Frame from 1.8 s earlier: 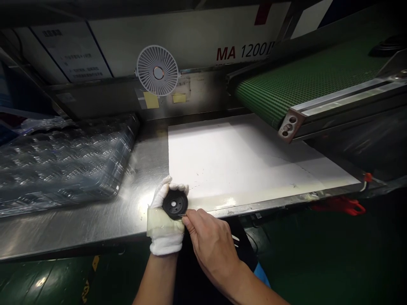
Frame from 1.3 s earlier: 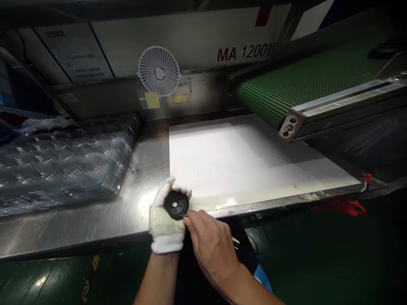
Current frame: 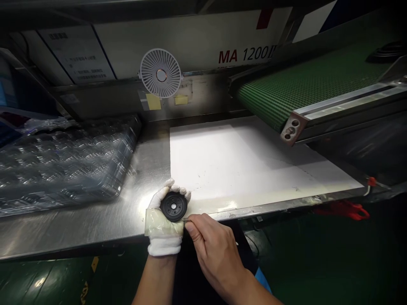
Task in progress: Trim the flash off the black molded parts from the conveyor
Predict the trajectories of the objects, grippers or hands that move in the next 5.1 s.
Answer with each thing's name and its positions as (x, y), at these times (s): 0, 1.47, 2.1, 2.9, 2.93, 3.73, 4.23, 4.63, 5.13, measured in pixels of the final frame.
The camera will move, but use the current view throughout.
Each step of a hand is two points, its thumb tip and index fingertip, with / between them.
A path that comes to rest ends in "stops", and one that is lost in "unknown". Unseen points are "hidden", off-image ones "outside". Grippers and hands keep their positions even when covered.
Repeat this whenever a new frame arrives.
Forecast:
black round molded part: (174, 207) (184, 208) (183, 227) (184, 227) (184, 227) (182, 225) (181, 224) (181, 225) (189, 216)
white utility knife: (210, 231) (241, 209) (241, 224) (238, 224) (238, 224) (235, 223) (232, 220) (229, 218) (239, 215)
left hand: (169, 187)/(170, 183) (173, 189)/(186, 186) (175, 205)/(180, 202) (170, 205)/(183, 206) (171, 205)/(183, 206) (169, 203)/(182, 205) (168, 202)/(180, 205) (172, 203)/(183, 203) (194, 209)/(187, 207)
right hand: (189, 223)/(188, 231) (254, 195)/(244, 179) (201, 219)/(206, 226) (199, 219)/(200, 223) (199, 219)/(200, 223) (197, 216)/(198, 222) (196, 215)/(198, 222) (198, 215)/(199, 221) (216, 207)/(213, 207)

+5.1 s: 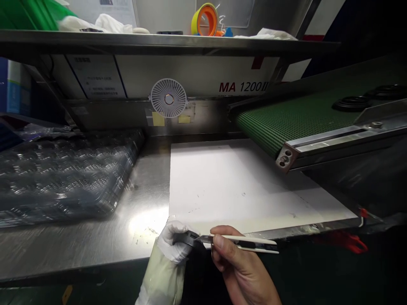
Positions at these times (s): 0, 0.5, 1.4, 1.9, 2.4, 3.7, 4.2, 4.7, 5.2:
black round molded part: (189, 241) (191, 245) (191, 255) (147, 170) hidden (143, 169) stops
black round molded part: (353, 103) (353, 103) (353, 103) (353, 103) (353, 103) (353, 103) (354, 97) (182, 205) (182, 228)
white utility knife: (238, 243) (245, 250) (238, 240) (279, 258) (240, 261) hidden hidden hidden (228, 250)
left hand: (194, 234)/(187, 231) (202, 242)/(193, 238) (206, 258)/(201, 250) (145, 172)/(152, 166) (140, 155)/(151, 155) (305, 105)/(297, 106) (393, 88)/(374, 90) (184, 190)/(190, 185) (182, 210)/(179, 201)
right hand: (217, 234)/(212, 232) (217, 243)/(215, 239) (216, 249)/(214, 246) (235, 241)/(228, 239) (252, 270)/(231, 231) unknown

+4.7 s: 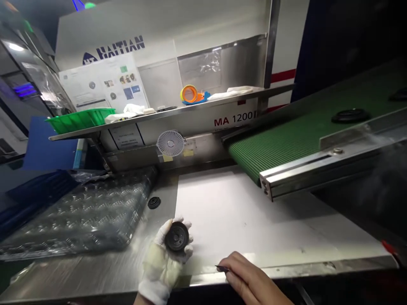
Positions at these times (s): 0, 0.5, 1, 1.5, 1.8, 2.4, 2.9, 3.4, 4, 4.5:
black round molded part: (177, 236) (179, 261) (175, 260) stops
white utility knife: hidden (211, 282) (202, 278) (202, 278) (197, 288) (199, 287) (202, 283) (203, 285) stops
left hand: (173, 222)/(180, 217) (175, 242)/(173, 233) (168, 237)/(167, 233) (166, 241)/(172, 229) (164, 235)/(164, 231) (165, 237)/(166, 231) (168, 237)/(171, 229) (167, 242)/(173, 233) (168, 242)/(174, 232) (168, 240)/(173, 230)

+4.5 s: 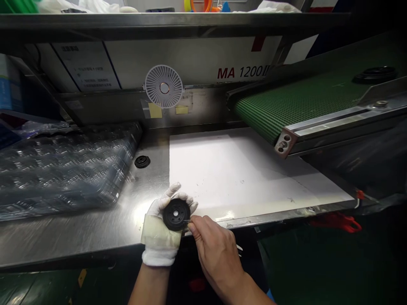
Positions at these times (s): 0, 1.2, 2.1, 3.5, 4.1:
white utility knife: (213, 236) (214, 237) (212, 240) (217, 235) (221, 238)
left hand: (172, 196)/(177, 186) (174, 198)/(180, 187) (172, 197)/(175, 190) (175, 206)/(169, 193) (174, 201)/(172, 193)
right hand: (194, 223)/(192, 232) (195, 226)/(192, 232) (194, 229)/(190, 238) (203, 226)/(208, 240) (202, 233)/(200, 237)

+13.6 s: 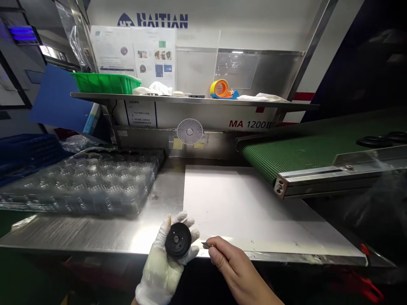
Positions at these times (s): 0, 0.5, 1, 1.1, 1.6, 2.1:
black round molded part: (178, 240) (185, 241) (191, 241) (192, 237) (190, 227) (186, 227)
white utility knife: (226, 258) (230, 261) (234, 261) (233, 256) (220, 249) (221, 237)
left hand: (174, 220)/(181, 215) (191, 222)/(190, 216) (194, 220)/(195, 218) (195, 216)/(196, 213) (190, 207)/(191, 204) (189, 205)/(191, 200)
right hand: (211, 247)/(208, 254) (217, 248)/(212, 259) (216, 246)/(215, 258) (216, 240)/(215, 251) (205, 233)/(203, 243) (207, 225)/(207, 237)

